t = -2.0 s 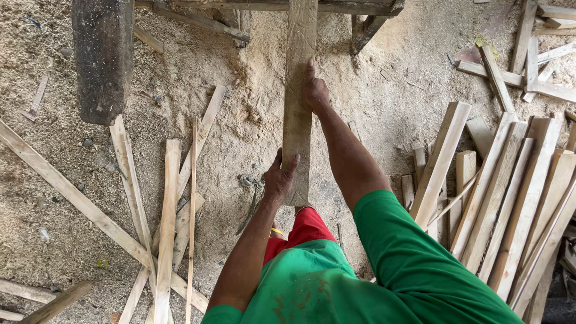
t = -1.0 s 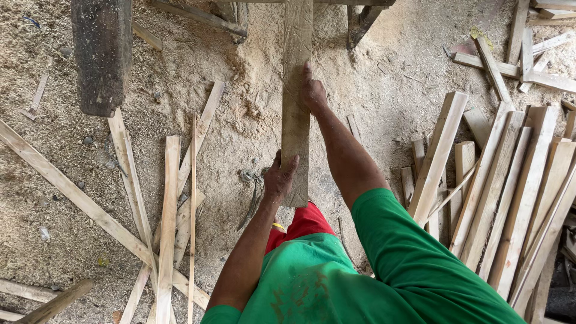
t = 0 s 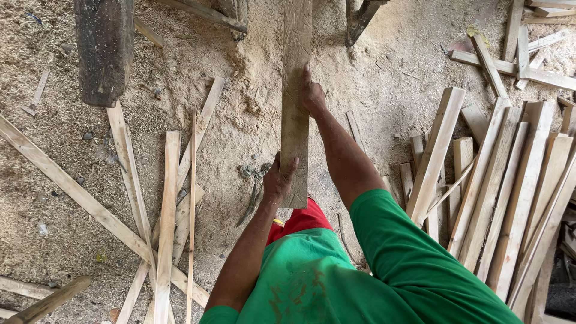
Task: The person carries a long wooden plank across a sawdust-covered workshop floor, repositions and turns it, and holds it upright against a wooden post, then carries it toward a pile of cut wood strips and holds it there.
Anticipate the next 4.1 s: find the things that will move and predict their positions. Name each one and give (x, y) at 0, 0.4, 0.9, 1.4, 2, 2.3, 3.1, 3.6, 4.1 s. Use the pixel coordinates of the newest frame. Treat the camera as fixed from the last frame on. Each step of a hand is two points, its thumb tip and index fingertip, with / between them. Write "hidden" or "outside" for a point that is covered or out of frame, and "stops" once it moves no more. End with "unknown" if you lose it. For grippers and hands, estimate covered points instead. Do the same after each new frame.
long wide wooden plank: (295, 104) (296, 108) (295, 113) (295, 118) (295, 124) (295, 128) (294, 138) (295, 145) (295, 151)
left hand: (296, 161)/(282, 152) (296, 165)/(283, 155) (296, 171)/(284, 161) (296, 177)/(284, 167) (296, 184)/(285, 173) (296, 188)/(286, 177) (296, 198)/(284, 186) (296, 205)/(283, 191) (295, 212)/(280, 198)
right hand: (305, 60)/(300, 88) (306, 64)/(300, 92) (305, 70)/(301, 95) (305, 77)/(301, 101) (305, 84)/(302, 107) (305, 88)/(300, 111) (304, 101)/(301, 120) (304, 108)/(300, 131) (305, 114)/(302, 134)

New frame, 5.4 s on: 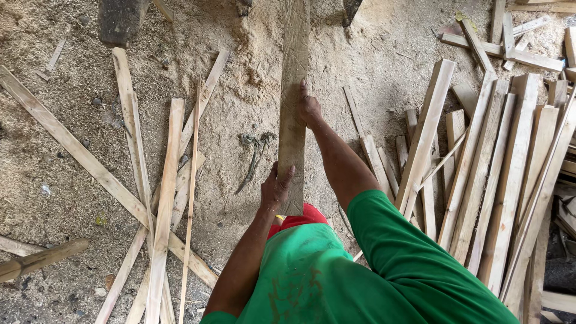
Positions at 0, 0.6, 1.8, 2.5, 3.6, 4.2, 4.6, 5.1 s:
long wide wooden plank: (292, 109) (293, 115) (293, 131) (293, 139) (294, 150) (293, 156) (292, 164) (292, 169)
left hand: (292, 169)/(282, 163) (293, 176)/(283, 169) (292, 193)/(281, 182) (293, 202)/(280, 188) (294, 216)/(279, 203) (293, 225)/(279, 211) (292, 231)/(278, 216) (292, 237)/(277, 222)
right hand: (301, 73)/(298, 104) (301, 81)/(300, 107) (301, 99)/(299, 122) (301, 107)/(301, 129) (301, 124)/(301, 142) (300, 131)/(297, 153) (299, 138)/(293, 160) (299, 146)/(297, 163)

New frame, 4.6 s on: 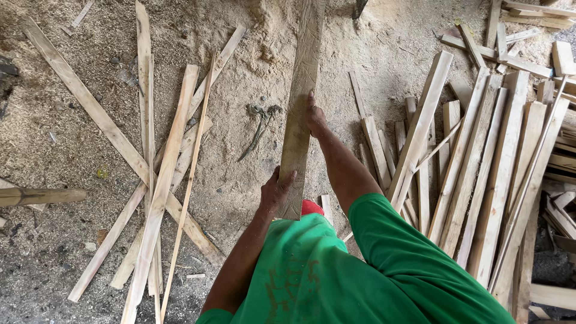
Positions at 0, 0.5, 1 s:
long wide wooden plank: (300, 112) (299, 117) (299, 125)
left hand: (295, 174)/(281, 167) (294, 181)/(280, 173) (294, 189)/(280, 180)
right hand: (310, 83)/(300, 113) (309, 90)/(304, 117) (309, 99)/(300, 123)

